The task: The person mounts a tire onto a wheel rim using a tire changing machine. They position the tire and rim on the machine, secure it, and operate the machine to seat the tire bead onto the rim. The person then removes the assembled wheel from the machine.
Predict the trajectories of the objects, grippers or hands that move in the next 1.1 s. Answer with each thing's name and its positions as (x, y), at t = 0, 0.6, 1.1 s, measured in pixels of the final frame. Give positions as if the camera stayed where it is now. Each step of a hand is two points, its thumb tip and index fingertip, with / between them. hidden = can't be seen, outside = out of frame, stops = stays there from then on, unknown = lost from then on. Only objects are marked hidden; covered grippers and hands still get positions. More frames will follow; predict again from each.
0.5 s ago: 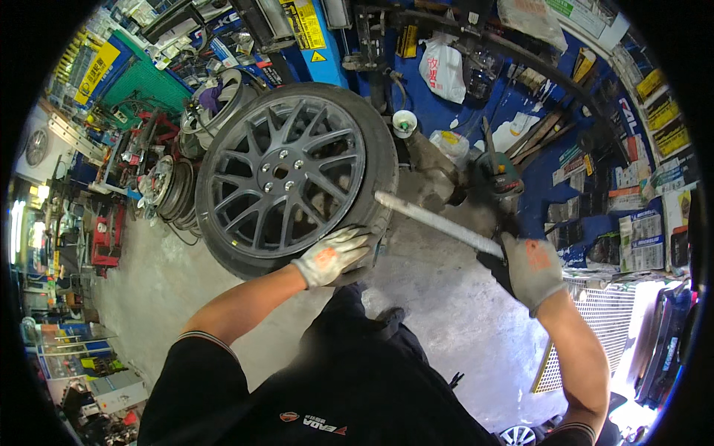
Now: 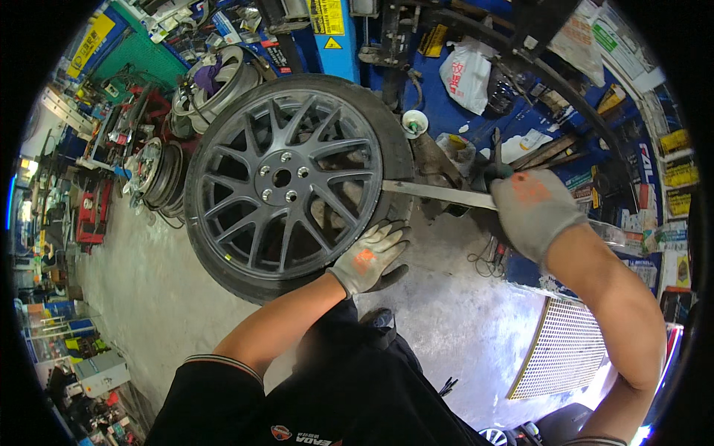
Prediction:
flat metal tire lever: (463, 197) (415, 250) (470, 224)
left hand: (397, 262)/(405, 242) (372, 288)/(385, 270) (386, 258)/(398, 241)
right hand: (511, 213)/(510, 208) (437, 284)/(449, 284) (521, 269)/(531, 261)

